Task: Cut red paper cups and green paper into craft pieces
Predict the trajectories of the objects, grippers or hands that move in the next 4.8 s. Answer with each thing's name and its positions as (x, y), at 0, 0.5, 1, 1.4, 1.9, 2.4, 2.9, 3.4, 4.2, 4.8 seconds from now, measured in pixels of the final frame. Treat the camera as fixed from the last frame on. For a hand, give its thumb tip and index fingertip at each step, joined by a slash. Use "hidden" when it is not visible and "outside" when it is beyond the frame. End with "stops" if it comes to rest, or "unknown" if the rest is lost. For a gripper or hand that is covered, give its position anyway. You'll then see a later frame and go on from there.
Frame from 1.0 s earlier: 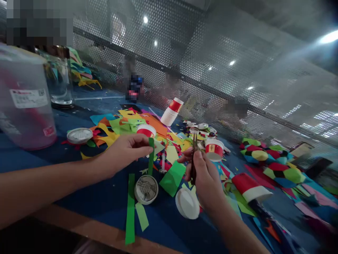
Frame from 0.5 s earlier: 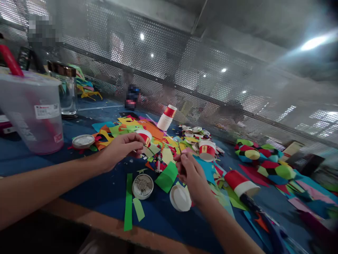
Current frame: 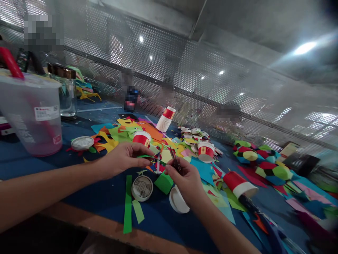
green paper strip: (156, 160) (160, 168) (155, 173) (156, 175) (158, 180) (159, 179) (159, 178) (161, 182) (157, 175) (156, 174)
small black thread snips: (176, 163) (168, 167) (158, 176) (158, 174) (157, 171) (157, 171) (158, 172) (156, 173) (160, 172) (161, 172)
left hand: (152, 165)/(152, 155) (152, 162)/(153, 158) (152, 167)/(146, 162) (152, 169)/(150, 156) (155, 172)/(155, 157) (155, 172)/(157, 157) (155, 171)/(156, 157) (156, 173)/(158, 157) (154, 167)/(150, 160) (152, 171)/(149, 167)
right hand: (164, 166)/(167, 169) (166, 165)/(166, 172) (157, 169)/(156, 181) (155, 167)/(161, 183) (153, 165)/(161, 181) (153, 167)/(161, 181) (154, 166)/(161, 181) (152, 167)/(162, 181) (156, 164)/(161, 178) (157, 166)/(164, 181)

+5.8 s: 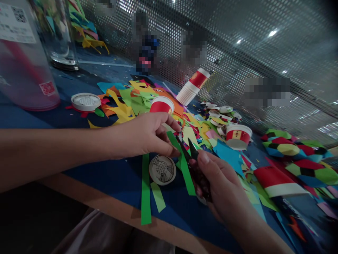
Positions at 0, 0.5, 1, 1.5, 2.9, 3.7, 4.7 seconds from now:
green paper strip: (184, 162) (183, 161) (190, 159) (189, 164) (192, 163) (192, 166) (192, 169)
small black thread snips: (194, 164) (194, 165) (197, 163) (194, 161) (197, 157) stops
left hand: (179, 155)/(178, 133) (178, 155)/(178, 133) (186, 149)/(183, 151) (185, 148)/(171, 152) (189, 156)/(175, 166) (189, 158)/(170, 165) (189, 161)/(171, 166)
right hand: (194, 149)/(193, 178) (194, 151)/(192, 178) (190, 153)/(187, 161) (192, 154)/(191, 171) (197, 156)/(192, 171) stops

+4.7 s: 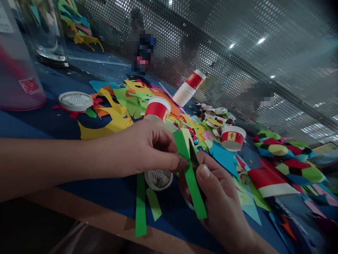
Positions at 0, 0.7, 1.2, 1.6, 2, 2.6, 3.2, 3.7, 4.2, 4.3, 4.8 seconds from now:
green paper strip: (190, 174) (191, 176) (191, 186) (194, 193) (183, 207) (177, 209) (173, 206) (175, 209) (180, 201) (180, 197) (160, 132)
small black thread snips: (195, 164) (194, 164) (194, 165) (222, 164) (226, 176) (219, 184) (216, 181) (213, 176) (219, 172) (218, 173) (231, 151)
left hand: (187, 166)/(167, 172) (190, 170)/(174, 168) (188, 173)/(171, 176) (191, 176)/(178, 179) (189, 178)/(167, 194) (189, 182)/(165, 200) (183, 177)/(163, 193) (187, 177)/(164, 190) (188, 164)/(173, 184) (188, 164)/(174, 183) (168, 116)/(164, 119)
right hand: (197, 161)/(189, 175) (194, 162)/(189, 177) (194, 161)/(189, 174) (206, 162)/(194, 163) (187, 175)/(192, 172) (182, 182)/(195, 188) (181, 176)/(187, 182) (182, 177)/(191, 177) (194, 163)/(197, 169) (197, 162)/(198, 166) (213, 148)/(217, 151)

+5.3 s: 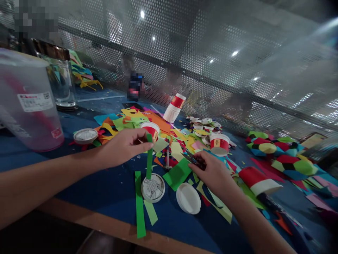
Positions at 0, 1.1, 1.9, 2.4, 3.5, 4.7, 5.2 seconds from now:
green paper strip: (149, 157) (199, 165) (194, 172) (193, 175) (187, 142) (180, 106) (184, 108)
small black thread snips: (198, 162) (213, 144) (206, 151) (202, 158) (205, 135) (208, 139) (209, 145)
left hand: (154, 144)/(153, 147) (209, 129)/(196, 146) (199, 137)/(188, 151) (200, 141)/(188, 155) (183, 130)/(193, 123) (198, 121)/(192, 122) (198, 132)/(192, 130)
right hand: (191, 164)/(193, 160) (216, 133)/(194, 139) (207, 146)/(183, 143) (199, 152)/(189, 150) (198, 140)/(191, 142) (208, 135)/(192, 141) (220, 133)/(193, 153)

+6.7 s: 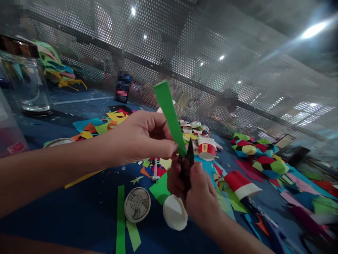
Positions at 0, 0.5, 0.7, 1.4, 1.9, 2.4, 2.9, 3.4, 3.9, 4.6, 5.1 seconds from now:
green paper strip: (172, 119) (171, 120) (169, 122) (168, 124) (170, 128) (177, 129) (177, 135) (178, 137) (174, 127) (166, 132) (163, 118)
small black thread snips: (186, 166) (188, 167) (188, 167) (190, 167) (188, 171) (186, 172) (189, 172) (187, 170) (187, 175) stops
left hand: (174, 148)/(171, 148) (177, 151)/(173, 149) (176, 152)/(176, 148) (176, 155)/(186, 149) (179, 154)/(175, 153) (177, 156)/(169, 150) (180, 159)/(170, 155) (179, 158)/(171, 155) (180, 153)/(171, 149) (174, 150)/(167, 151) (180, 153)/(176, 138)
right hand: (195, 158)/(176, 174) (197, 160)/(177, 173) (193, 160)/(177, 176) (198, 160)/(179, 178) (194, 161)/(175, 180) (195, 163)/(176, 182) (194, 162)/(179, 185) (191, 162)/(180, 187) (197, 163)/(173, 186) (195, 160)/(180, 183) (191, 164)/(179, 185)

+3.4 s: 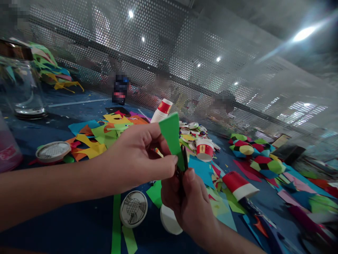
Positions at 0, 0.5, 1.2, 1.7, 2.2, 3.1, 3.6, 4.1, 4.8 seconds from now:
green paper strip: (173, 140) (169, 130) (161, 134) (158, 121) (160, 125) (158, 126) (164, 130) (165, 133) (166, 140)
small black thread snips: (183, 173) (183, 178) (184, 174) (183, 176) (182, 176) (183, 179) (184, 182) (184, 181) (185, 178)
left hand: (174, 161)/(166, 159) (176, 156)/(166, 152) (169, 152)/(162, 154) (176, 155)/(171, 140) (175, 159)/(172, 139) (177, 162)/(174, 137) (175, 165)/(177, 151) (174, 167)/(176, 151) (176, 174)/(179, 150)
right hand: (187, 165)/(176, 190) (193, 165)/(169, 190) (191, 163)/(176, 186) (187, 166)/(176, 188) (188, 167)/(177, 191) (189, 169)/(178, 195) (192, 171)/(177, 192) (193, 171)/(178, 194) (188, 170)/(179, 194)

